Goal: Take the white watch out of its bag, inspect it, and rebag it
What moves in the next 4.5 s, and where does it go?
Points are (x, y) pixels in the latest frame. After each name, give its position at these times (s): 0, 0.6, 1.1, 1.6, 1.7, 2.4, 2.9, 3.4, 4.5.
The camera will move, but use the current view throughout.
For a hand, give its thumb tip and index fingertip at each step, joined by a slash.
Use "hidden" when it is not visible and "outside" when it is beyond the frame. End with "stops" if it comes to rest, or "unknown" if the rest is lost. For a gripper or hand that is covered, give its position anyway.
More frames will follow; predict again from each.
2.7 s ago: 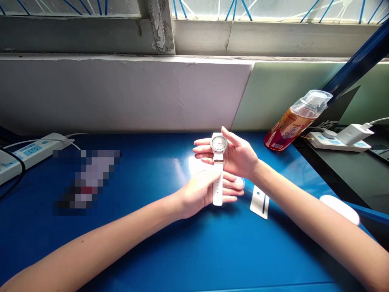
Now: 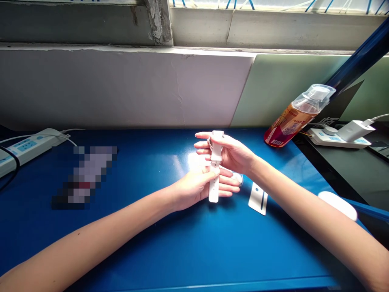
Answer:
white wristwatch: (215, 163) (217, 166) (217, 166) (217, 164) (216, 164) (217, 163) (216, 164) (223, 148) (215, 162)
left hand: (227, 170)/(238, 177) (229, 175)/(243, 182) (228, 175)/(240, 182) (228, 172)/(238, 183) (227, 172)/(238, 182) (228, 172)/(238, 183) (225, 174)/(239, 181) (219, 156)/(227, 157) (230, 168)/(240, 176)
right hand: (210, 139)/(199, 134) (209, 159)/(195, 143) (206, 152)/(194, 143) (207, 145)/(197, 140) (209, 140)/(197, 139) (216, 129)/(196, 141) (218, 131)/(197, 139) (222, 116)/(219, 128) (206, 138)/(194, 148)

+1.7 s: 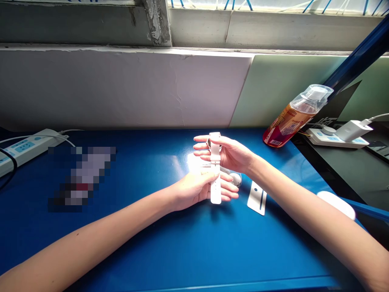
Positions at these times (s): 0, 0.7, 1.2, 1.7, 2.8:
white wristwatch: (215, 164) (216, 163) (215, 164) (222, 148) (214, 162)
left hand: (225, 172)/(236, 183) (227, 172)/(237, 183) (224, 174)/(238, 181) (218, 156)/(226, 157) (229, 168)/(239, 176)
right hand: (208, 140)/(196, 139) (215, 129)/(195, 141) (217, 131)/(196, 139) (221, 116)/(218, 128) (205, 139)/(193, 148)

